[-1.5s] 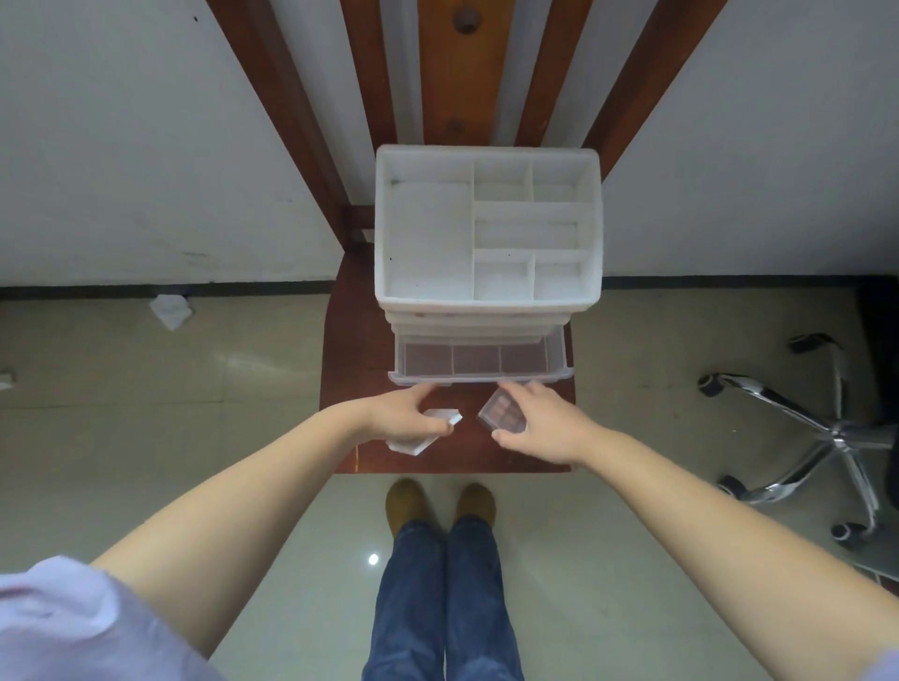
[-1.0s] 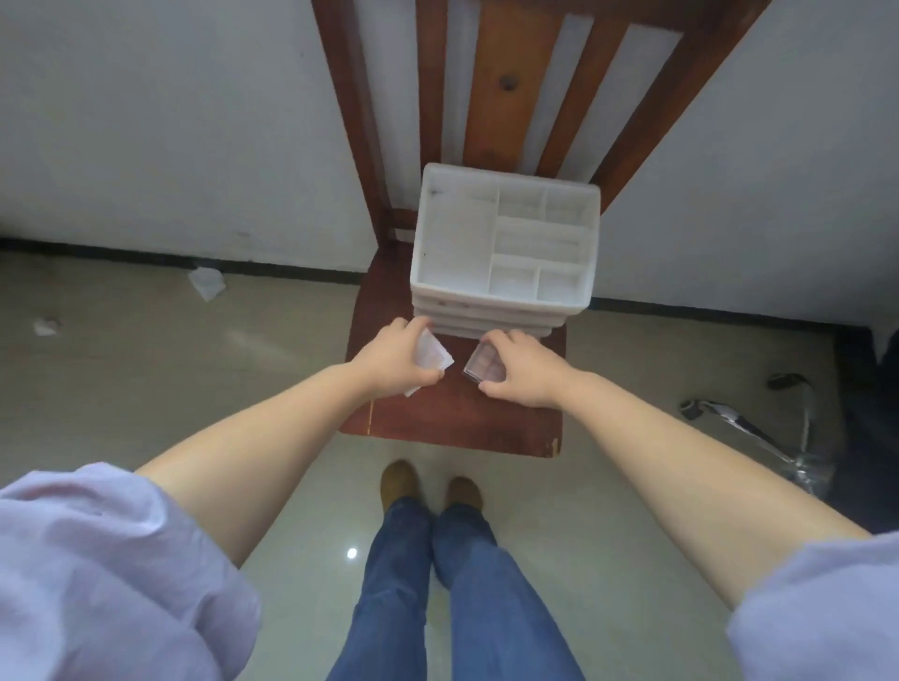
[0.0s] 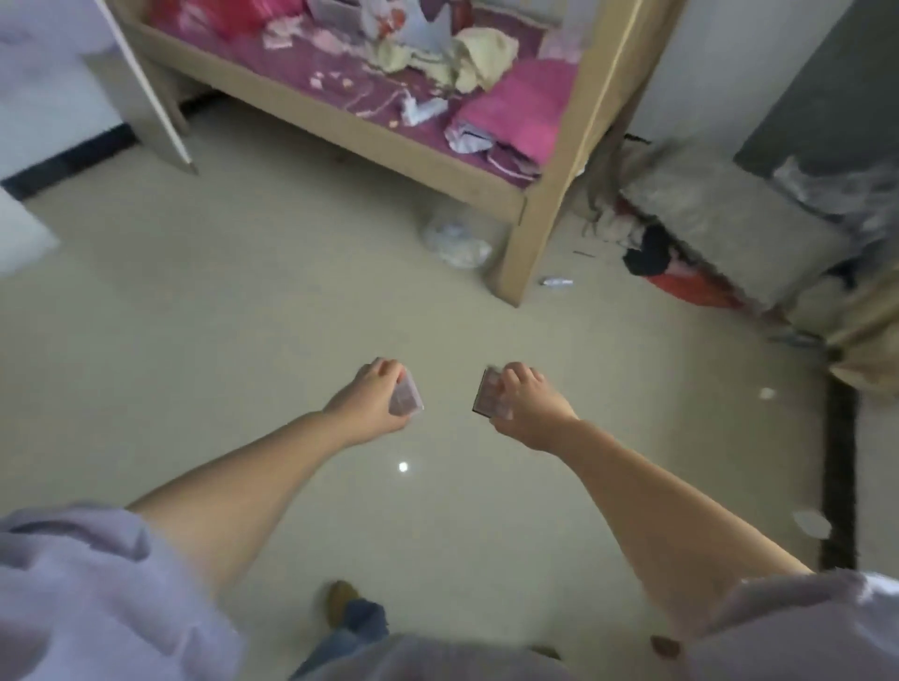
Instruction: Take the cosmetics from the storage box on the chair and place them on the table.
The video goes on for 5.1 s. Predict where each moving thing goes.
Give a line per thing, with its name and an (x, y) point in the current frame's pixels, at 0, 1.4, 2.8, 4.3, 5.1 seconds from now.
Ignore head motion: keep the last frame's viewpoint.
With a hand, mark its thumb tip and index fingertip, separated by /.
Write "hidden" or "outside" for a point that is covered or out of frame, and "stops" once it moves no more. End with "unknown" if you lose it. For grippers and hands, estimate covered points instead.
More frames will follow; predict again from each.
white pastel eyeshadow palette with clear lid: (403, 395) outside outside hidden hidden
dark nine-pan eyeshadow palette: (490, 393) outside outside hidden hidden
left hand: (409, 415)/(400, 380) outside outside outside/(14, 35) (158, 234)/(193, 234)
right hand: (496, 411)/(501, 377) outside outside outside/(18, 83) (106, 289)/(127, 315)

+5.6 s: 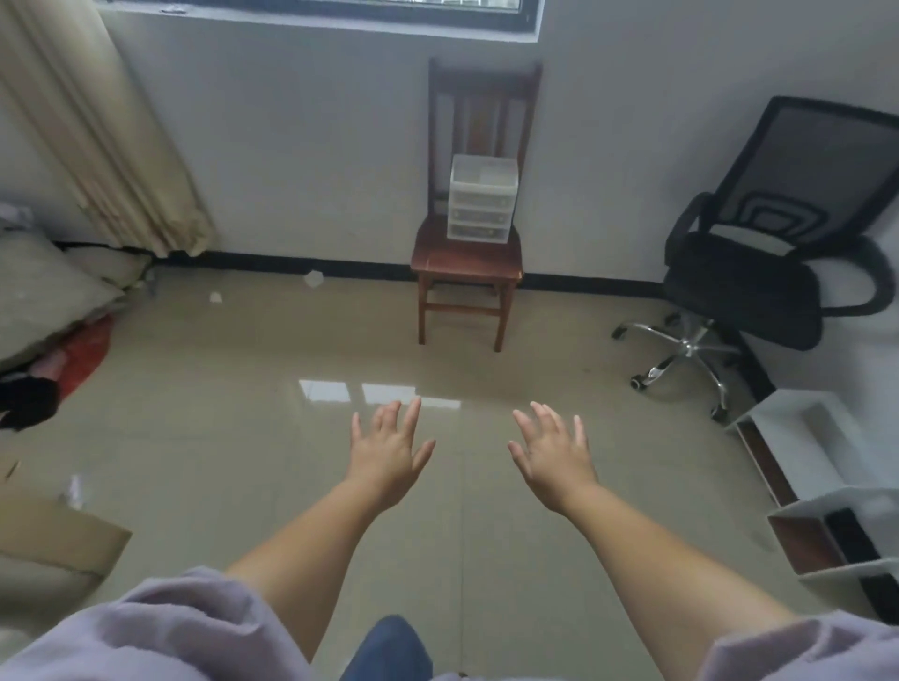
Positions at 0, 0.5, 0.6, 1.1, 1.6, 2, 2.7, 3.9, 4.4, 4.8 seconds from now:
tan four-pan contour palette: hidden hidden hidden hidden hidden hidden (466, 232) (467, 245) (453, 225) (401, 193)
square silver mirrored powder compact: hidden hidden hidden hidden hidden hidden (486, 238) (486, 244) (474, 224) (430, 186)
translucent plastic drawer: (478, 233) (478, 233) (478, 233) (478, 233) (478, 233) (482, 237) (476, 237) (476, 226) (479, 213) (479, 213)
left hand: (428, 433)/(413, 391) (419, 242)/(412, 218) (425, 227)/(419, 205) (453, 181)/(448, 168) (463, 192)/(461, 193) (462, 191)/(461, 193) (465, 239)/(472, 232) (466, 247)/(464, 237) (452, 226)/(450, 220) (410, 200)/(391, 193)
right hand: (512, 438)/(518, 408) (484, 256)/(492, 246) (483, 243)/(490, 234) (491, 206)/(496, 206) (481, 232)/(478, 236) (475, 241)/(473, 237) (492, 244)/(483, 234) (484, 245)/(485, 236) (474, 226)/(474, 220) (437, 192)/(429, 184)

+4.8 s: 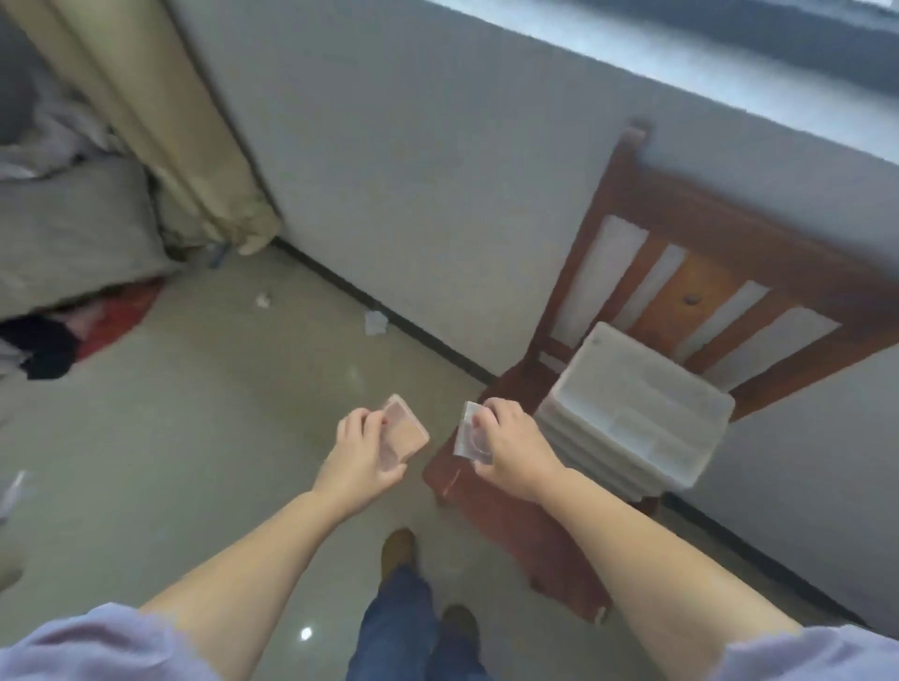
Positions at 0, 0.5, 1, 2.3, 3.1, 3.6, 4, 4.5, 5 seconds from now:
tan four-pan contour palette: (400, 430) outside hidden hidden hidden hidden hidden hidden hidden
square silver mirrored powder compact: (473, 433) outside hidden hidden hidden hidden hidden hidden hidden
left hand: (404, 462)/(383, 419) outside unknown
right hand: (475, 460)/(476, 425) outside unknown

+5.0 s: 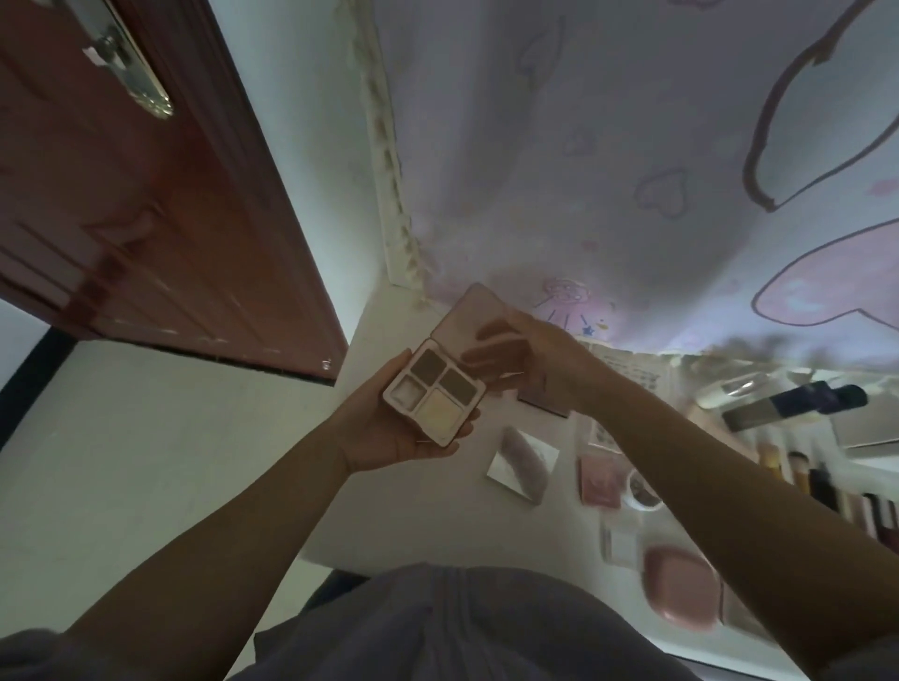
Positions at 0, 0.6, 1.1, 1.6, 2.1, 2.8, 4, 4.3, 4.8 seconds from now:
white pastel eyeshadow palette with clear lid: (481, 372) (481, 372) (481, 372) (480, 370) (428, 378) (453, 341) stops
tan four-pan contour palette: (434, 393) (396, 326) (395, 333) stops
square silver mirrored powder compact: (523, 465) (523, 465) (523, 465) (523, 465) (523, 465) (523, 465) (492, 440) (475, 419) (443, 404)
left hand: (427, 354)/(476, 390) (376, 313)/(389, 317) (367, 319)/(379, 321) (448, 382)/(453, 368) (414, 346)/(454, 372) (433, 355)/(440, 349) (480, 421)/(510, 448) (459, 396)/(501, 411) (430, 372)/(475, 400)
right hand: (492, 317)/(472, 338) (425, 291)/(427, 298) (424, 297)/(430, 305) (472, 394)/(473, 371) (430, 377)/(430, 349) (487, 312)/(480, 316) (479, 474)/(490, 436) (442, 441)/(468, 407) (404, 430)/(429, 399)

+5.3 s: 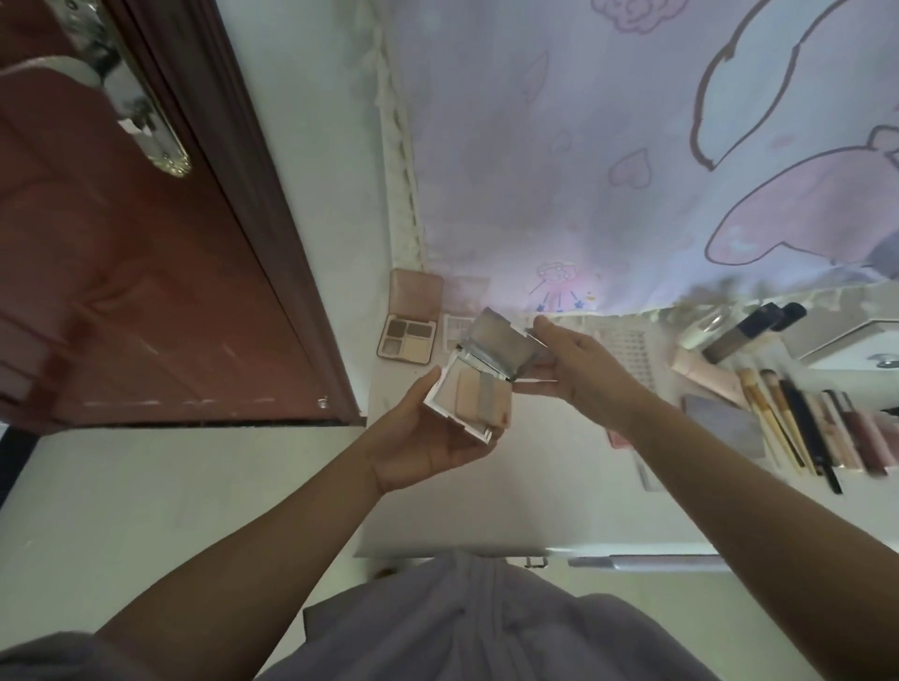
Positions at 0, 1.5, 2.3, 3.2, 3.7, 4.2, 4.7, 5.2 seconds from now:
dark nine-pan eyeshadow palette: (560, 354) (560, 354) (551, 353) (480, 394) (461, 390) stops
square silver mirrored powder compact: (472, 397) (401, 391) stops
rounded pink cushion compact: (702, 494) (702, 494) (702, 494) (702, 494) (702, 494) (702, 494) (704, 494) (614, 465)
left hand: (454, 371)/(499, 391) (380, 393)/(396, 400) (534, 351)/(538, 353) (460, 378)/(497, 391) (438, 410)/(454, 412) (590, 457)/(595, 457) (666, 497)/(676, 507) (595, 429)/(634, 460)
right hand: (527, 320)/(507, 343) (426, 351)/(423, 356) (552, 376)/(550, 340) (505, 357)/(499, 358) (482, 353)/(478, 355) (652, 410)/(639, 407) (697, 517)/(686, 481) (605, 496)/(602, 441)

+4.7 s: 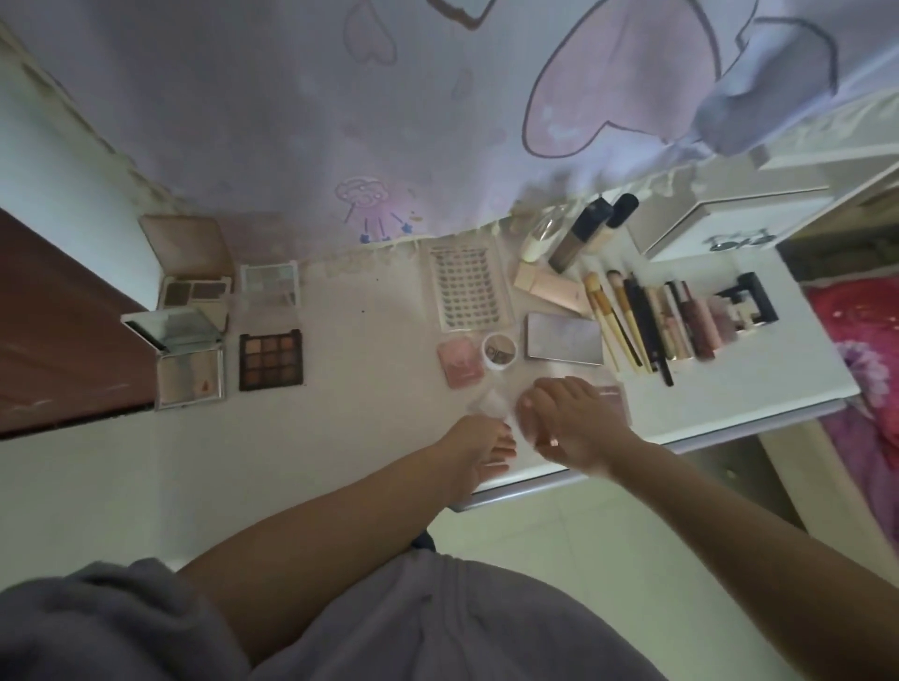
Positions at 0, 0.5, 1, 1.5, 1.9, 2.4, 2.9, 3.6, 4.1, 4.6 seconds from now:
rounded pink cushion compact: (541, 418) (413, 425) (217, 522) (174, 479) (182, 473) stops
small clear four-pan reddish eyeshadow palette: (608, 403) (608, 403) (608, 403) (608, 403) (608, 403) (599, 405) (589, 407) (324, 476) (256, 490) (249, 486)
left hand: (504, 430)/(516, 436) (388, 389)/(447, 409) (180, 494)/(264, 485) (126, 497)/(156, 489) (148, 480)/(152, 460) (483, 436)/(497, 414) (577, 400)/(591, 409) (295, 451)/(357, 441) (246, 514)/(255, 505) (286, 503)/(292, 491)
right hand: (536, 443)/(526, 407) (401, 463)/(400, 400) (202, 493)/(202, 467) (186, 404)/(185, 409) (197, 403)/(206, 379) (556, 391)/(540, 386) (583, 423)/(576, 405) (331, 443)/(335, 434) (291, 407)/(286, 412) (349, 389)/(350, 390)

